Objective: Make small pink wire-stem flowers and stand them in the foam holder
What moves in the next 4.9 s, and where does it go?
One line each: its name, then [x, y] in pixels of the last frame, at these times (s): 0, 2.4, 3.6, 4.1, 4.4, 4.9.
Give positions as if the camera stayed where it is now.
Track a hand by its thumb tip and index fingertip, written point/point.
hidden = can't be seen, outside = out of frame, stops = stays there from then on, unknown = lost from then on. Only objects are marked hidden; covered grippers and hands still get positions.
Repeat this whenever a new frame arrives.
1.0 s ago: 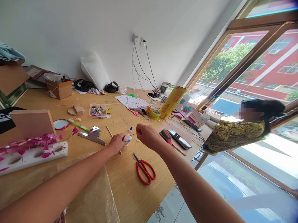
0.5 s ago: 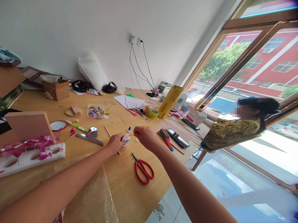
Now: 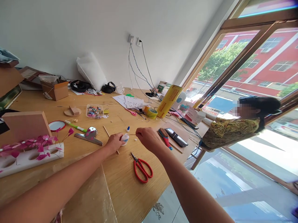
thin wooden glue applicator stick: [134, 134] [131, 137] outside outside outside outside
right hand: [139, 134]/[136, 138] [132, 146]/[133, 148] outside outside outside outside

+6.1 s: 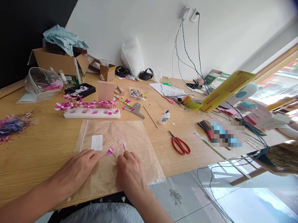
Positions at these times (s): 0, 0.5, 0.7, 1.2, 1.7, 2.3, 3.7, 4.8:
pink petal on wire stem: [109, 152] [109, 152] [109, 152] [109, 151] [109, 151] [109, 152] [109, 151] [120, 136]
thin wooden glue applicator stick: [115, 155] [116, 156] [115, 153] [120, 154] [116, 157] [120, 157] [124, 150] [127, 153]
left hand: [91, 160]/[99, 165] [92, 159]/[99, 165] [92, 159]/[98, 166] [94, 159]/[100, 164] [93, 160]/[100, 165] [94, 160]/[98, 166] [94, 155]/[96, 162] [107, 134]/[106, 136]
right hand: [122, 164]/[117, 166] [124, 160]/[120, 165] [123, 161]/[118, 163] [127, 158]/[124, 165] [124, 167]/[119, 170] [127, 164]/[122, 168] [129, 155]/[125, 160] [133, 152]/[131, 157]

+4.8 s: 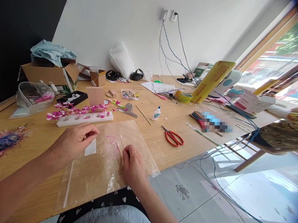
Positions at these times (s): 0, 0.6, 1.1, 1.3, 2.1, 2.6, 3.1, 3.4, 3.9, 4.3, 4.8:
pink petal on wire stem: [110, 137] [106, 149] [105, 153] stops
thin wooden glue applicator stick: [121, 152] [109, 158] [109, 154] [114, 150] [113, 156] [109, 160] [110, 157] [114, 153] [113, 153] [110, 159] [112, 158]
left hand: [97, 136]/[97, 139] [94, 150]/[91, 154] [94, 156]/[91, 159] [92, 155]/[88, 161] [94, 158]/[92, 165] [92, 162]/[94, 167] [91, 163]/[98, 168] stops
right hand: [126, 151]/[124, 156] [115, 164]/[113, 169] [115, 160]/[112, 162] [119, 154]/[115, 159] [119, 161]/[116, 166] [117, 164]/[114, 168] [118, 163]/[114, 168] [123, 161]/[118, 164] [121, 158]/[117, 162] [120, 164]/[115, 168] [121, 164]/[116, 168]

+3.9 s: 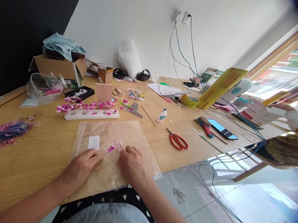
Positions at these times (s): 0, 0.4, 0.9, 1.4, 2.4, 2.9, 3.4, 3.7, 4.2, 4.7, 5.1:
thin wooden glue applicator stick: [118, 150] [115, 156] [117, 154] [119, 150] [120, 149] [118, 153] [114, 151] [113, 150] [116, 155] [120, 151] [120, 148]
right hand: [126, 156]/[122, 159] [124, 161]/[119, 165] [125, 162]/[120, 165] [126, 155]/[121, 159] [125, 155]/[120, 160] [126, 157]/[120, 162] [122, 157]/[117, 161] [118, 159]/[114, 160] [124, 158]/[119, 163] [126, 155]/[121, 159] [127, 155]/[122, 159]

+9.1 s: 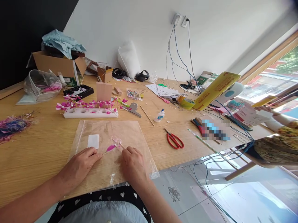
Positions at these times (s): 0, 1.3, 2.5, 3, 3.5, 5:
thin wooden glue applicator stick: [120, 149] [114, 152] [119, 149] [114, 154] [114, 152] [115, 150]
right hand: [127, 156]/[122, 160] [122, 159]/[118, 163] [125, 155]/[121, 159] [121, 159]/[118, 165] [121, 157]/[117, 162] [122, 156]/[118, 161]

